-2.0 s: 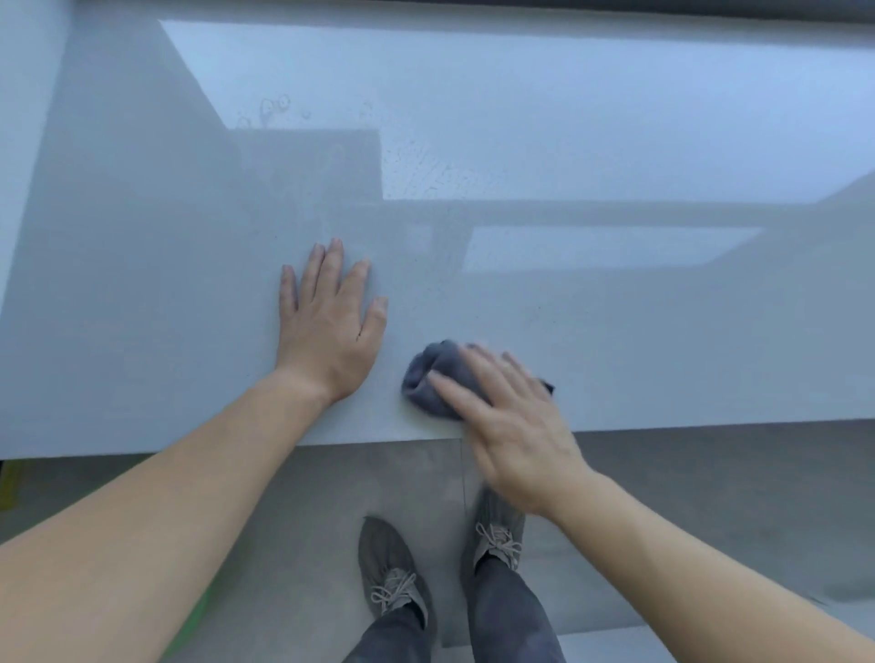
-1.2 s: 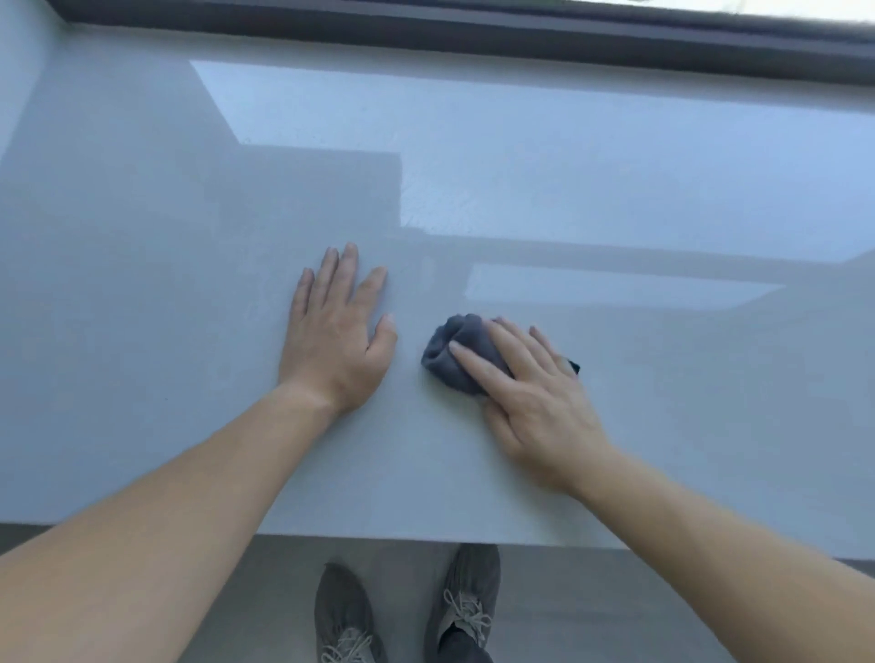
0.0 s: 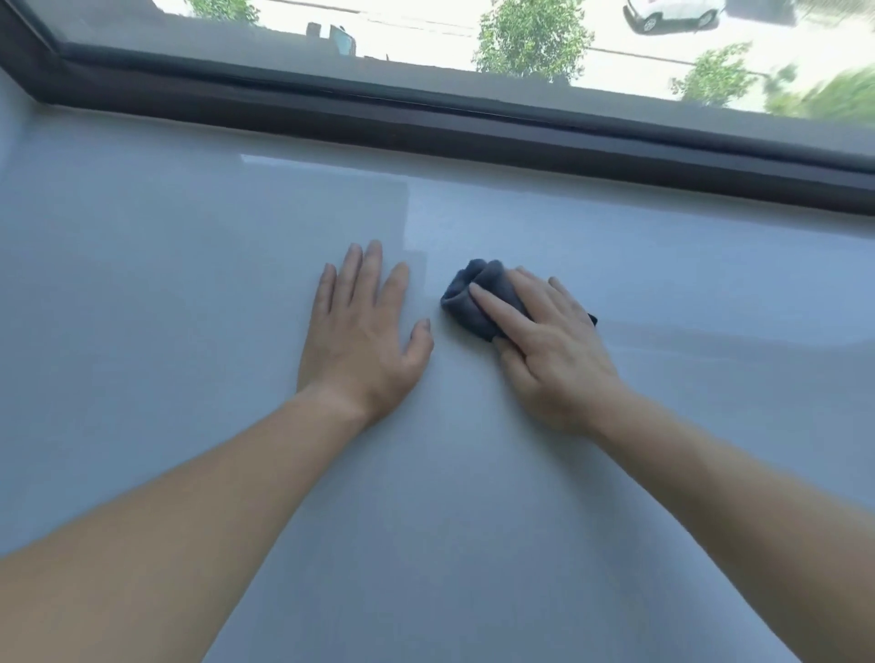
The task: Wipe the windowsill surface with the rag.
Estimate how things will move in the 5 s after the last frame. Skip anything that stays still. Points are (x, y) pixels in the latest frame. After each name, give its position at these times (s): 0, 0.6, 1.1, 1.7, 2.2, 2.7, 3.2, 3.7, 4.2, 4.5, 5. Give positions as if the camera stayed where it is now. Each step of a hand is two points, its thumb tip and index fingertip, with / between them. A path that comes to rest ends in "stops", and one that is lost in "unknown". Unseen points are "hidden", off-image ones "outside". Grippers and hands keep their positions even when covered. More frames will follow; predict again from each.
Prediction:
dark grey rag: (488, 297) (514, 191) (589, 213) (603, 262) (574, 429) (587, 512) (588, 589) outside (628, 655) (675, 453) (691, 321)
left hand: (420, 318)/(396, 259) (421, 318)/(398, 263) (423, 318)/(398, 262) (515, 437)/(491, 374) (514, 434)/(491, 373) (523, 436)/(495, 369) (483, 598)/(481, 519) (482, 596)/(480, 517) (540, 522)/(535, 444) (563, 420)/(546, 348) (569, 375)/(539, 333)
right hand: (502, 338)/(478, 291) (524, 224)/(514, 179) (601, 242)/(589, 197) (602, 300)/(597, 250) (601, 478)/(566, 420) (622, 565)/(581, 503) (612, 647)/(581, 576) outside/(601, 661) outside/(626, 644) (688, 503)/(667, 437) (692, 357)/(684, 304)

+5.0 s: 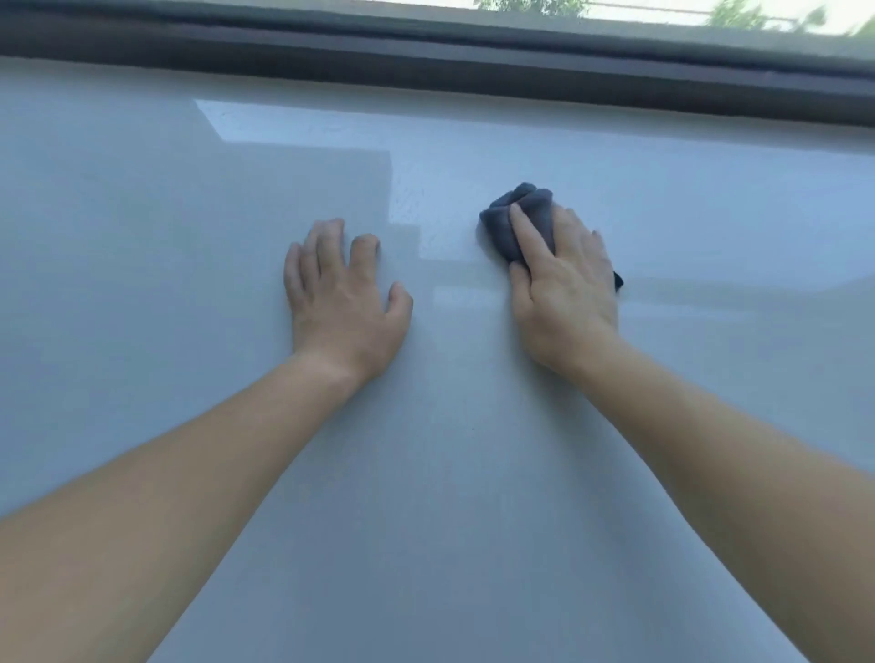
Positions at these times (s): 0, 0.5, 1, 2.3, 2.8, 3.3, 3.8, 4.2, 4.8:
dark grey rag: (521, 226) (448, 160) (517, 133) (598, 243) (587, 372) (549, 581) (615, 624) (598, 446) (640, 179)
left hand: (392, 282)/(369, 246) (403, 260)/(371, 209) (404, 264)/(371, 213) (404, 269)/(376, 220) (457, 403)/(448, 344) (478, 448)/(452, 377) (504, 427)/(470, 372) (515, 419)/(491, 349) (560, 283)/(539, 238)
right hand: (523, 263)/(516, 210) (459, 195)/(447, 152) (528, 164)/(517, 122) (602, 280)/(599, 228) (589, 420)/(584, 355) (569, 645)/(546, 568) outside/(606, 624) (620, 502)/(587, 441) (648, 213)/(637, 166)

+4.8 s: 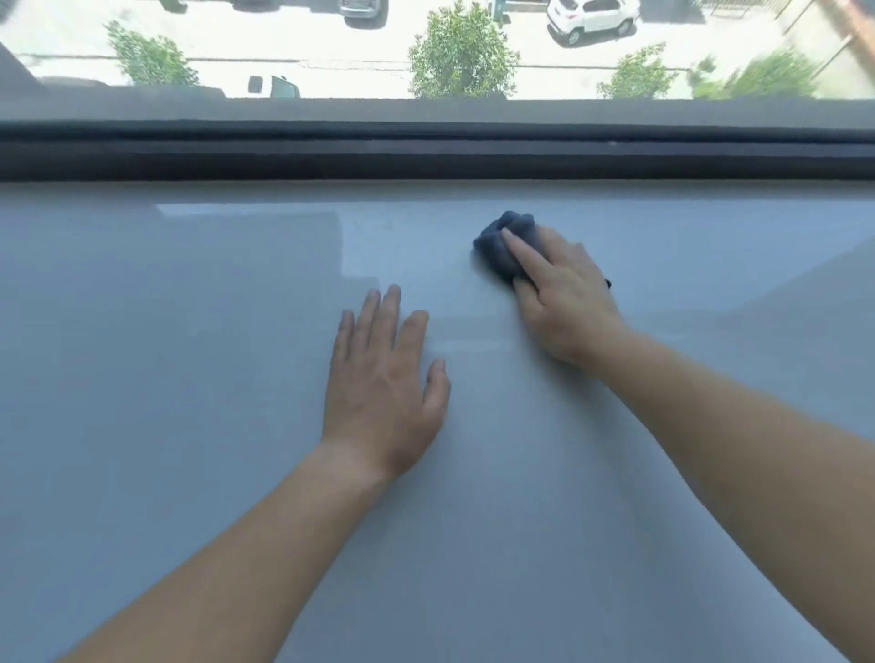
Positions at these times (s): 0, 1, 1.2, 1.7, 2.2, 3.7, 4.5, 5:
dark grey rag: (511, 246) (544, 251) (581, 221) (572, 373) (584, 503) (699, 553) (645, 268) (560, 230)
left hand: (435, 360)/(417, 314) (469, 337)/(437, 292) (495, 361)/(462, 315) (504, 405)/(469, 344) (494, 407)/(478, 350) (567, 411)/(550, 360) (552, 309)/(521, 263) (553, 310)/(516, 266)
right hand: (523, 277)/(508, 234) (564, 281)/(538, 242) (586, 248)/(575, 206) (593, 416)/(564, 361) (627, 555)/(578, 500) (730, 605)/(693, 541) (658, 304)/(636, 257) (571, 260)/(552, 217)

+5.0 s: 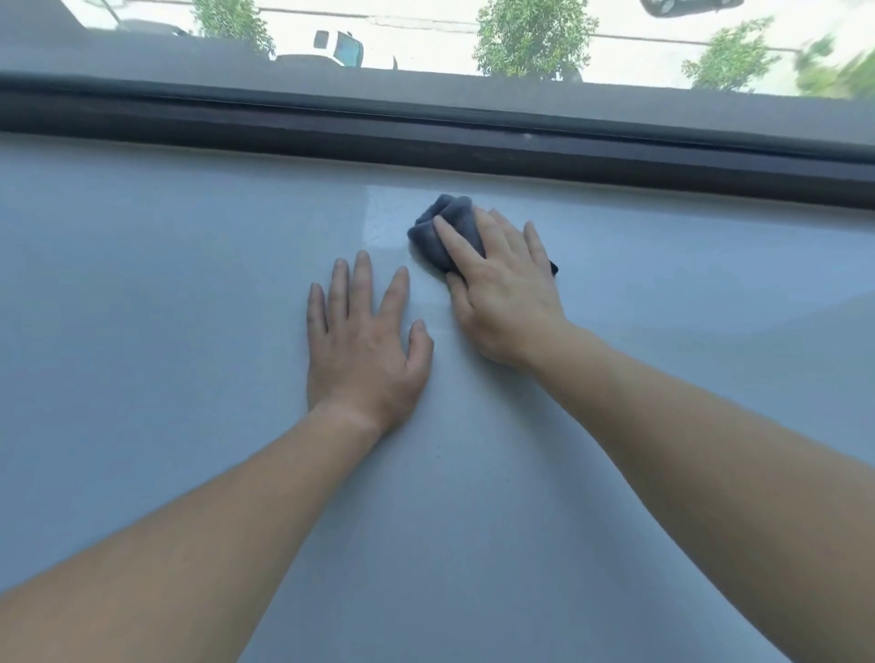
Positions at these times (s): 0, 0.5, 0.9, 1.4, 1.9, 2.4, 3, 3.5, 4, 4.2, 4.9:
dark grey rag: (448, 232) (594, 233) (533, 300) (550, 373) (571, 445) (629, 590) outside (640, 662) (685, 473) (723, 338) (649, 237)
left hand: (414, 321)/(393, 267) (407, 338)/(388, 282) (401, 350)/(379, 294) (466, 459)/(451, 391) (485, 449)/(463, 379) (502, 560)/(492, 485) (524, 608)/(512, 513) (541, 568)/(528, 491) (616, 373)/(607, 319) (622, 379)/(611, 319) (628, 381)/(608, 317)
right hand: (455, 268)/(444, 217) (580, 267)/(588, 215) (547, 342)/(531, 287) (570, 421)/(541, 366) (600, 491)/(568, 429) (655, 657)/(627, 575) outside outside/(634, 645) (708, 525)/(679, 460) (740, 378)/(714, 321) (659, 268)/(646, 222)

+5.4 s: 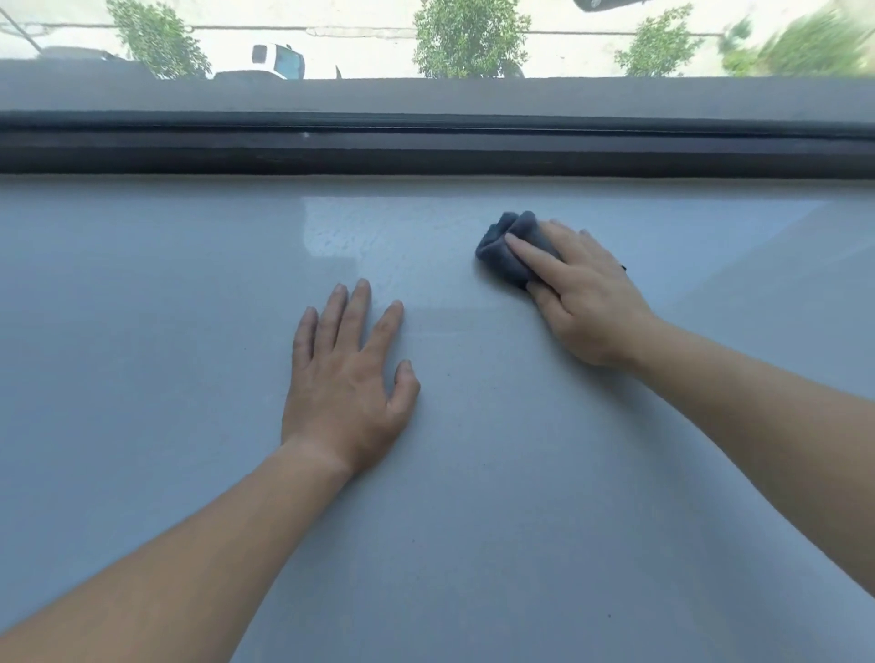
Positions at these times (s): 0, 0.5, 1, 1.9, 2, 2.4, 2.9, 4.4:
dark grey rag: (517, 247) (542, 284) (545, 392) outside outside (622, 601) (571, 431) (627, 192)
left hand: (402, 362)/(391, 300) (404, 362)/(393, 302) (396, 363)/(387, 306) (460, 605)/(442, 508) (463, 607)/(444, 509) (461, 588)/(449, 512) (500, 399)/(479, 349) (522, 321)/(490, 263)
right hand: (536, 276)/(515, 237) (556, 321)/(540, 272) (553, 433)/(540, 371) outside outside (638, 661)/(614, 580) (589, 472)/(567, 413) (643, 220)/(629, 176)

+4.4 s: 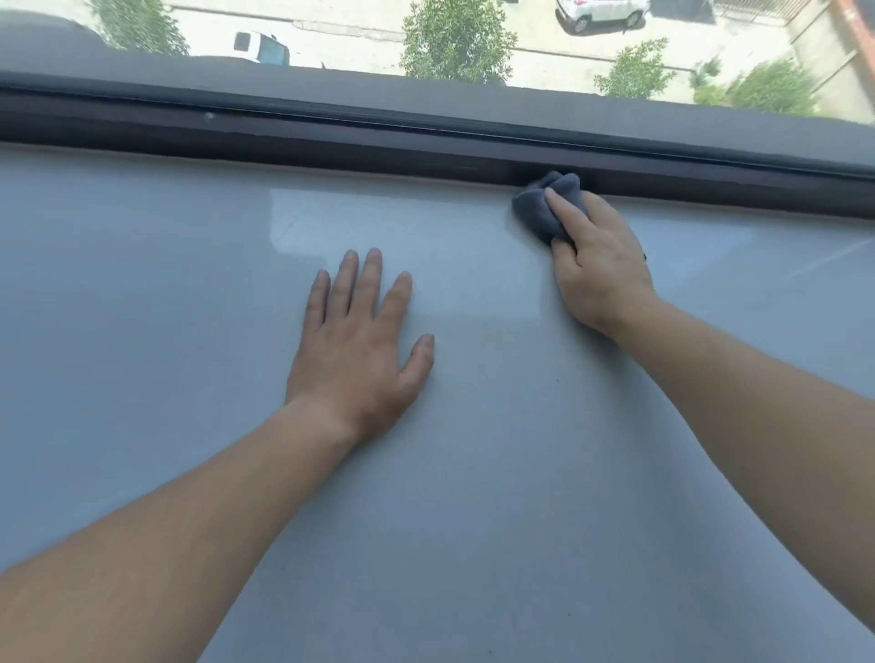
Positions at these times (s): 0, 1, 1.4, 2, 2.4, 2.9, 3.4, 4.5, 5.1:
dark grey rag: (551, 206) (548, 381) (554, 438) (561, 611) outside outside (670, 661) (678, 554) (676, 454)
left hand: (425, 331)/(401, 268) (475, 397)/(453, 327) (466, 396)/(453, 329) (492, 543)/(484, 474) (491, 588)/(482, 499) (505, 621)/(486, 528) (541, 662)/(523, 561) (586, 540)/(551, 464) (589, 541)/(549, 466)
right hand: (564, 236)/(554, 189) (576, 421)/(544, 369) (584, 487)/(553, 427) outside/(561, 598) outside outside outside/(671, 647) (708, 603)/(679, 538) (713, 489)/(669, 437)

